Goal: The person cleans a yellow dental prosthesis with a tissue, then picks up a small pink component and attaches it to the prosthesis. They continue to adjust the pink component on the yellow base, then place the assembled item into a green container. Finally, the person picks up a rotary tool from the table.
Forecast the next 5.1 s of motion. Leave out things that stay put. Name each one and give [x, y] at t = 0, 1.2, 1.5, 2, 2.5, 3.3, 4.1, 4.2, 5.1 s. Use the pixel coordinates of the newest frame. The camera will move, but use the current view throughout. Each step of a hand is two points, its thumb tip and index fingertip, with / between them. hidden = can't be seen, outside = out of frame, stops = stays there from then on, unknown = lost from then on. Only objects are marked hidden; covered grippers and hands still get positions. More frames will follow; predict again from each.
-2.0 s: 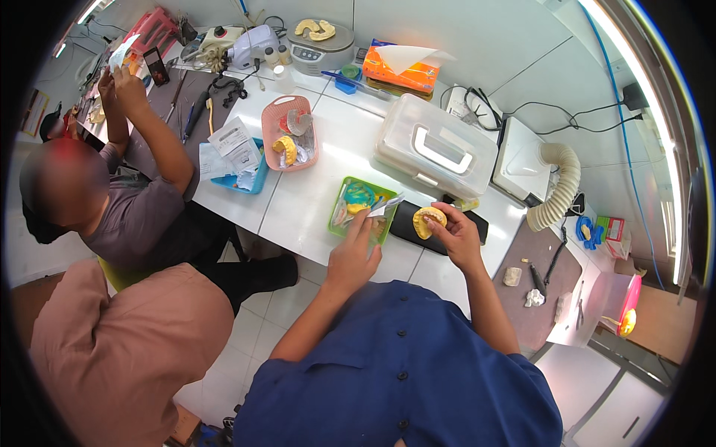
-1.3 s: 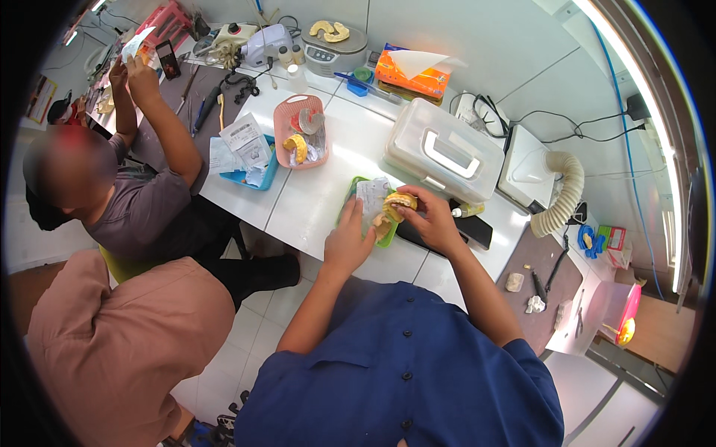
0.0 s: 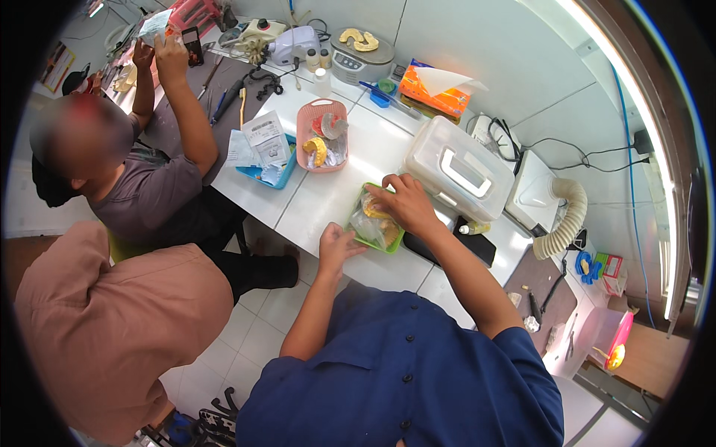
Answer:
yellow dental model: [376, 207] [355, 187] stops
green plastic container: [377, 221] [356, 200] stops
left hand: [352, 230]/[344, 234] [333, 230]/[348, 232] [389, 224]/[425, 207] [486, 347]/[514, 333] [463, 331]/[474, 324] [488, 320]/[507, 330] [491, 351]/[495, 378] [492, 349]/[499, 376] [444, 307]/[441, 303]
right hand: [380, 208]/[371, 187] [395, 274]/[395, 242] [395, 256]/[384, 212] [536, 278]/[511, 245] [482, 328]/[490, 299] [547, 319]/[514, 321] [535, 295]/[505, 290] [526, 293]/[489, 284] [427, 331]/[398, 316]

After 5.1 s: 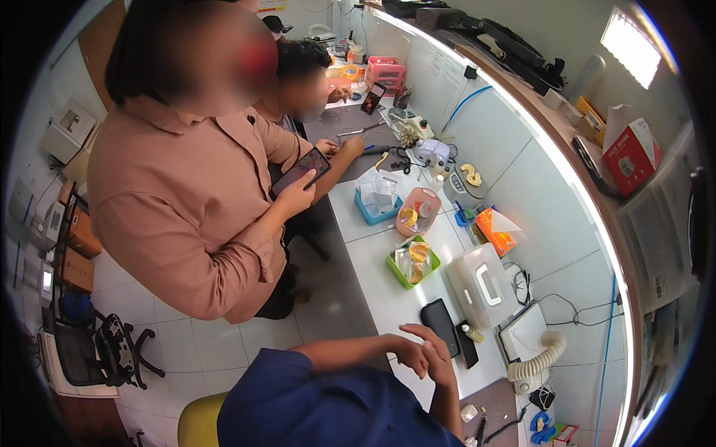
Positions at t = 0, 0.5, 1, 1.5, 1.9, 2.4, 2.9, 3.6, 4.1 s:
left hand: [420, 375]/[417, 375] [465, 389]/[472, 384] [460, 365]/[471, 356] [484, 384]/[497, 376] [462, 403]/[475, 396] [470, 414]/[497, 407] [479, 385]/[498, 372] [470, 406]/[492, 400] [442, 419]/[464, 420]
right hand: [425, 343]/[406, 330] [411, 355]/[411, 337] [421, 368]/[419, 353] [410, 357]/[412, 347] [426, 361]/[432, 348] [510, 357]/[500, 340] [509, 381]/[491, 354] [514, 399]/[498, 373] [491, 392]/[473, 365]

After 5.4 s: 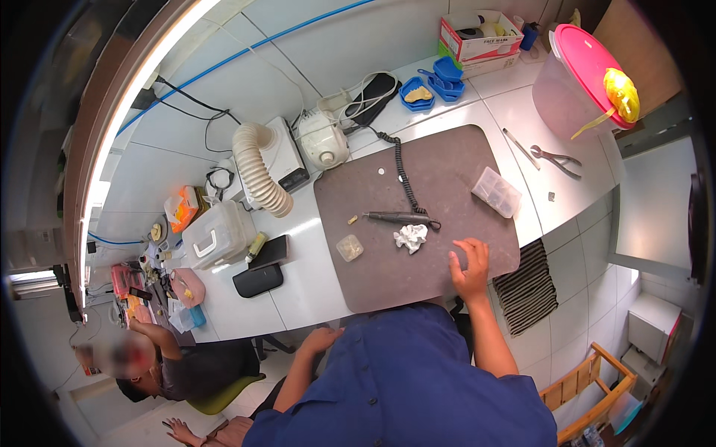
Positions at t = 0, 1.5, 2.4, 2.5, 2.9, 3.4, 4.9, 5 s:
black rotary tool with coiled cord: [394, 217] [440, 202] [447, 195] [449, 196] [455, 194] [460, 194] stops
left hand: [340, 333]/[336, 338] [365, 332]/[362, 318] [374, 327]/[380, 314] [382, 331]/[391, 316] [371, 345]/[384, 344] [406, 329]/[404, 314] [381, 304]/[377, 298] [379, 301]/[374, 296]
right hand: [453, 256]/[456, 243] [438, 188]/[428, 189] [444, 183]/[434, 182] [448, 183]/[438, 179] [465, 185]/[445, 176] [470, 184]/[456, 177] [462, 192]/[458, 173] [463, 190]/[459, 170]

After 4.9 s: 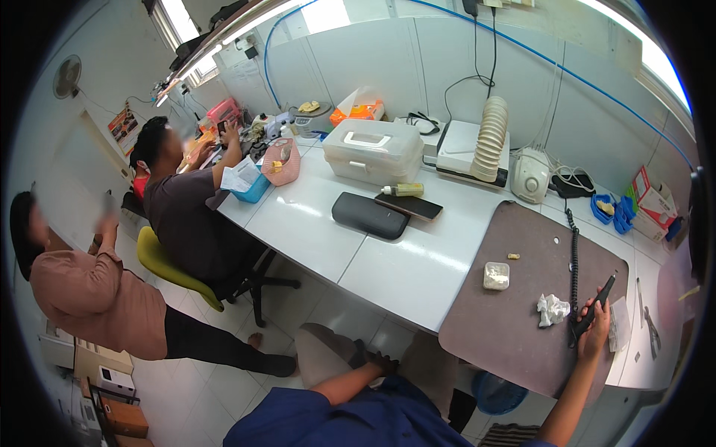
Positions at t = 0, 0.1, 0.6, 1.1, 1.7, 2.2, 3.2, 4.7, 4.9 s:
black rotary tool with coiled cord: [594, 306] [596, 305] [585, 303] [586, 306] [592, 305] [597, 331] [599, 326] [588, 342] [584, 350]
left hand: [398, 370]/[396, 363] [400, 366]/[397, 358] [317, 339]/[309, 332] [367, 355]/[369, 343] [403, 371]/[417, 359] [412, 350]/[415, 344] [410, 383]/[427, 372] [423, 389]/[429, 368] [426, 387]/[429, 370]
right hand: [598, 302]/[599, 287] [598, 301]/[600, 287] [582, 305]/[591, 289] [587, 303]/[592, 289] [593, 302]/[594, 292] [587, 331]/[602, 329] [592, 325]/[607, 322] [581, 342]/[595, 338] [578, 348]/[592, 346]

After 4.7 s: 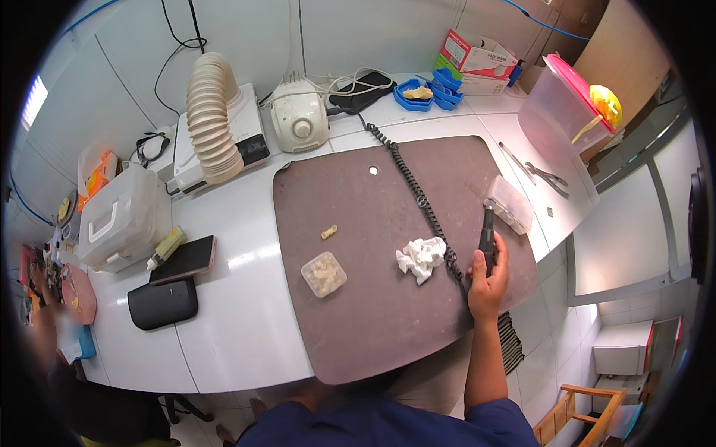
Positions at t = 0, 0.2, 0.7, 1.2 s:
black rotary tool with coiled cord: [487, 244] [487, 254] [478, 240] [494, 229]
left hand: [365, 368]/[351, 346] [365, 365]/[352, 347] [347, 360]/[336, 347] [329, 437]/[339, 421]
right hand: [478, 251]/[490, 233] [479, 258]/[492, 241] [470, 247]/[475, 233] [489, 236]/[485, 223]

